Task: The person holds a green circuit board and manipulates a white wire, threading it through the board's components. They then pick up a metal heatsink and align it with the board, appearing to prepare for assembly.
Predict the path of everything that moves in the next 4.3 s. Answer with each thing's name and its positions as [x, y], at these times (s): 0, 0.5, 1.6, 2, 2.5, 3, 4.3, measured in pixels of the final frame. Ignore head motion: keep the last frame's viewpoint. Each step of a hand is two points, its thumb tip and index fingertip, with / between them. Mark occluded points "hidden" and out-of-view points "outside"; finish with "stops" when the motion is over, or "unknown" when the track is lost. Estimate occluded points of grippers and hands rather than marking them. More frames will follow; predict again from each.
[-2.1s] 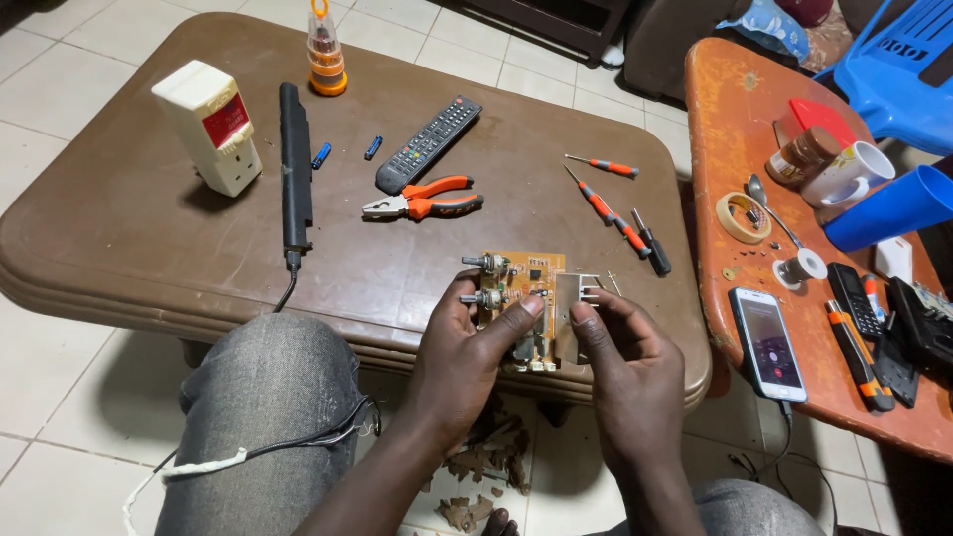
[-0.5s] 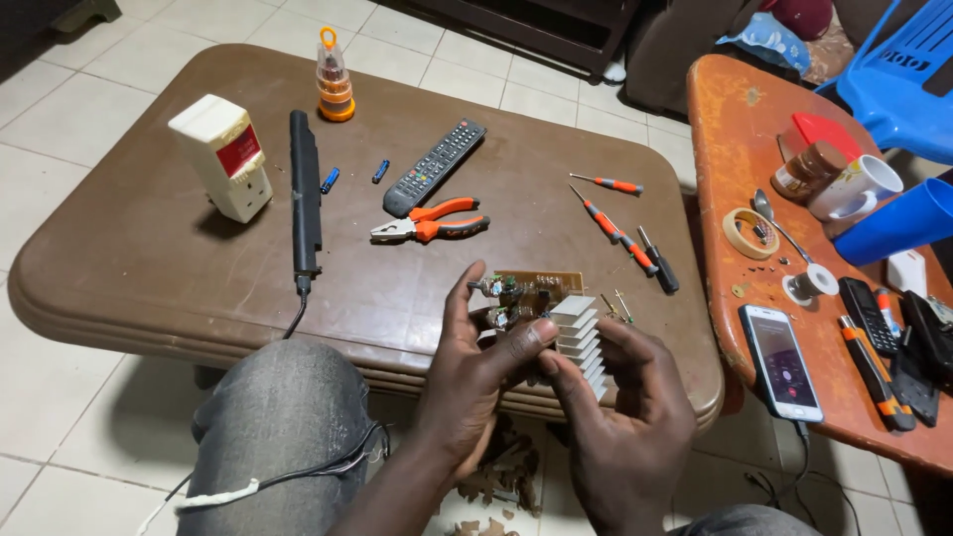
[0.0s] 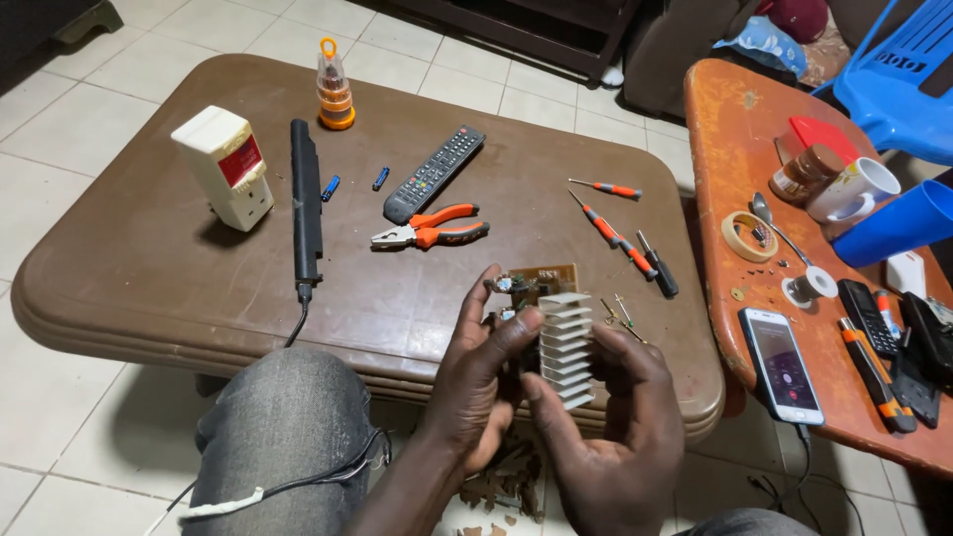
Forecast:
green and brown circuit board: [539, 290] [539, 273] [529, 316] [512, 339] [528, 350] [554, 352] [551, 359]
finned metal heatsink: [566, 348] [549, 330] [473, 310] [456, 314] [473, 316] [492, 317] [518, 340]
left hand: [532, 316]/[502, 265] [519, 302]/[504, 264] [489, 301]/[474, 331] [475, 304]/[490, 310] [496, 309]/[501, 316] [529, 323]/[524, 293] [547, 370]/[533, 306]
right hand: [534, 381]/[599, 328] [528, 379]/[588, 326] [494, 397]/[476, 363] [691, 310]/[684, 294] [756, 274]/[756, 268] [764, 273]/[747, 270] [559, 351]/[555, 352]

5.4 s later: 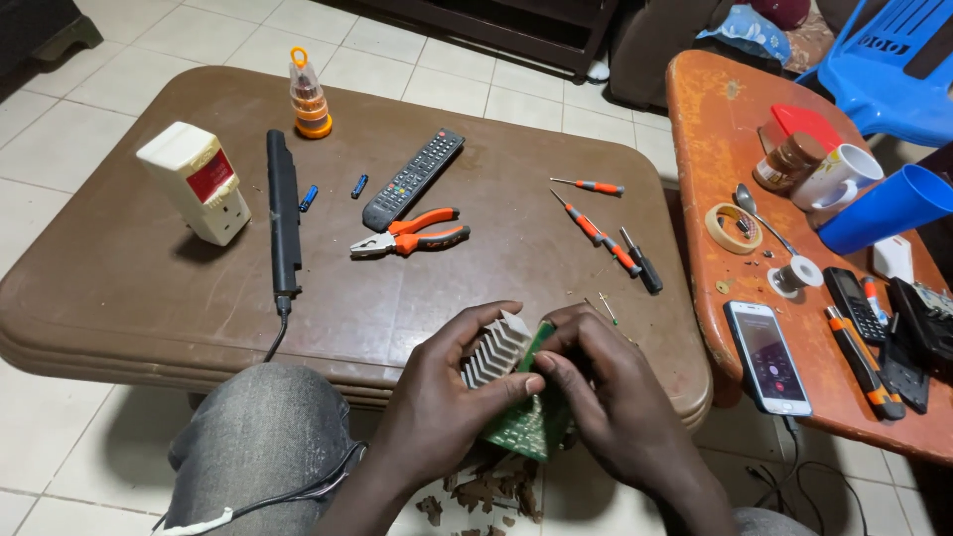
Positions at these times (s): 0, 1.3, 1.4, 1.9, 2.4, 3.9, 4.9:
green and brown circuit board: [530, 405] [540, 396] [535, 395] [525, 392] [528, 388] [528, 363] [515, 366]
finned metal heatsink: [494, 351] [470, 334] [473, 340] [505, 350] [509, 352] [498, 344] [487, 339]
left hand: [537, 381]/[520, 306] [458, 313]/[451, 320] [459, 311]/[457, 320] [498, 330]/[481, 321] [517, 344]/[518, 314] [529, 363]/[497, 305] [519, 351]/[489, 304]
right hand: [544, 355]/[550, 370] [572, 356]/[571, 367] [566, 356]/[564, 362] [559, 349]/[563, 362] [554, 353]/[551, 350] [541, 332]/[533, 337] [531, 333]/[529, 333]

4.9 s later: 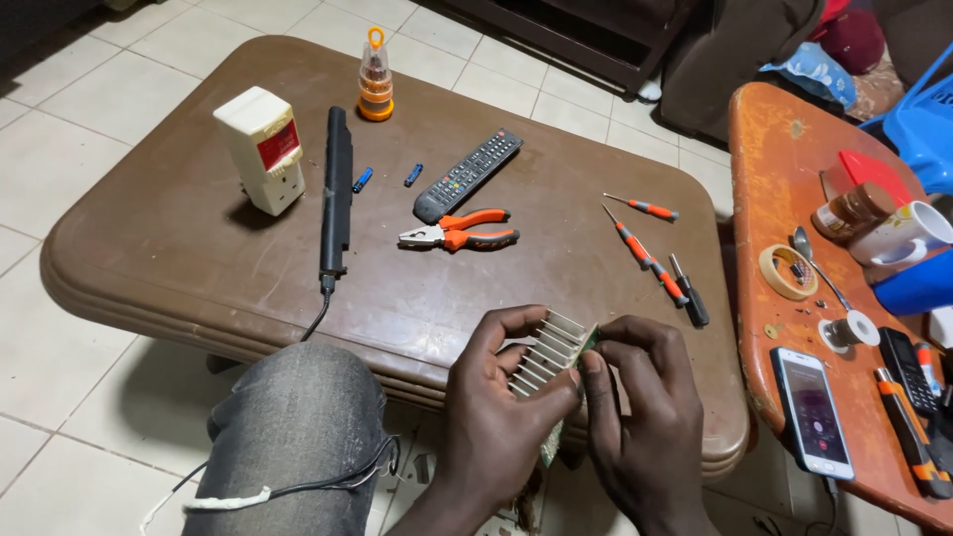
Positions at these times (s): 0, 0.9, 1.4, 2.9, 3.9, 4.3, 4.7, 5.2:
green and brown circuit board: [573, 387] [611, 413] [614, 403] [614, 355] [621, 338] [607, 327] [614, 334] [607, 342]
finned metal heatsink: [546, 354] [580, 367] [582, 373] [555, 355] [590, 351] [578, 338] [581, 346] [566, 347]
left hand: [581, 372]/[552, 318] [605, 399]/[594, 327] [616, 413]/[603, 334] [582, 367]/[567, 313] [584, 372]/[581, 318] [573, 359]/[562, 302] [587, 365]/[566, 306] [578, 364]/[556, 302]
right hand: [597, 356]/[591, 355] [645, 376]/[647, 360] [656, 383]/[663, 366] [623, 355]/[656, 328] [632, 374]/[626, 389] [612, 358]/[611, 357] stops

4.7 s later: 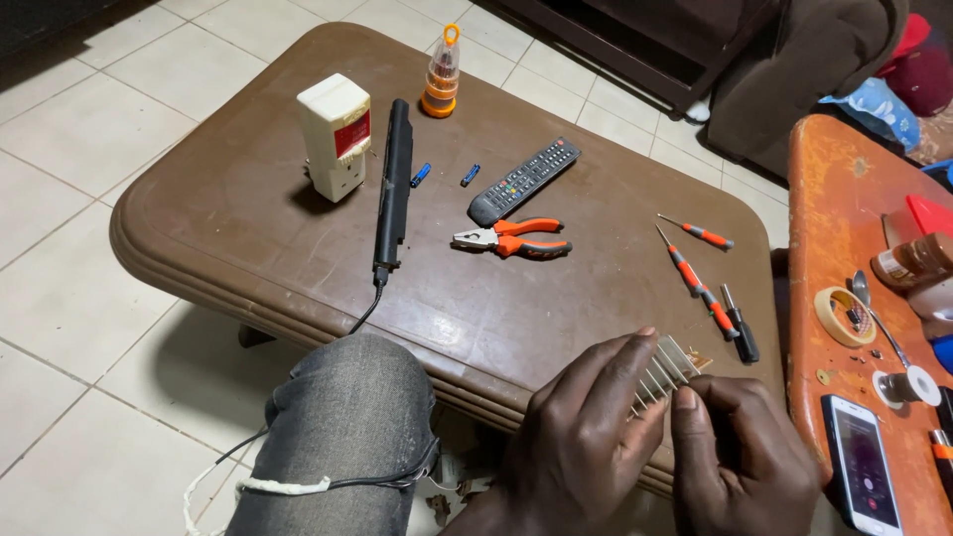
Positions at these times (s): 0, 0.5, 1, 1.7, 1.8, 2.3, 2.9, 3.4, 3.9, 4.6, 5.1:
green and brown circuit board: [692, 365] [680, 371] [688, 377] [690, 376] [690, 378] [663, 420] [666, 419] [668, 417] [661, 419] [660, 426] [652, 425]
finned metal heatsink: [661, 374] [638, 372] [651, 376] [637, 379] [636, 380] [642, 378] [644, 383] [647, 381] [642, 380] [636, 384] [632, 380]
left hand: [665, 394]/[650, 331] [648, 390]/[632, 324] [658, 398]/[645, 332] [661, 396]/[644, 332] [661, 397]/[641, 334] [669, 396]/[651, 347] [673, 403]/[648, 355] [677, 402]/[654, 352] [671, 395]/[648, 348] [664, 400]/[641, 352] [658, 395]/[633, 348]
right hand: [689, 386]/[683, 395] [684, 388]/[674, 389] [691, 392]/[678, 397] [691, 396]/[683, 395] [690, 397]/[682, 396] [695, 399]/[694, 399] [696, 401]/[688, 403] [699, 385]/[695, 394] [694, 391]/[699, 384] [702, 384]/[691, 393] [687, 388]/[679, 387]

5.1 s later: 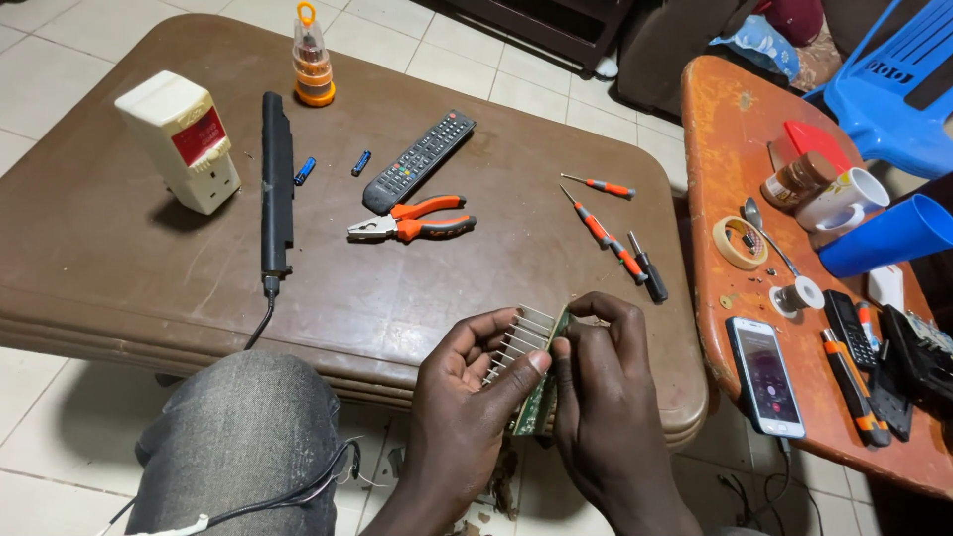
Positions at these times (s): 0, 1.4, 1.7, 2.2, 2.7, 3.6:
green and brown circuit board: [539, 387] [542, 376] [526, 375] [528, 377] [519, 349] [594, 359]
finned metal heatsink: [518, 347] [506, 326] [484, 328] [488, 328] [479, 308] [542, 346]
left hand: [540, 357]/[519, 315] [514, 356]/[503, 313] [492, 343]/[483, 307] [499, 341]/[488, 305] [479, 322]/[473, 297] [534, 362]/[536, 332]
right hand: [564, 346]/[560, 345] [779, 279]/[775, 275] [767, 287]/[762, 277] [772, 272]/[754, 281] [668, 264]/[652, 269] [636, 355]/[634, 358]

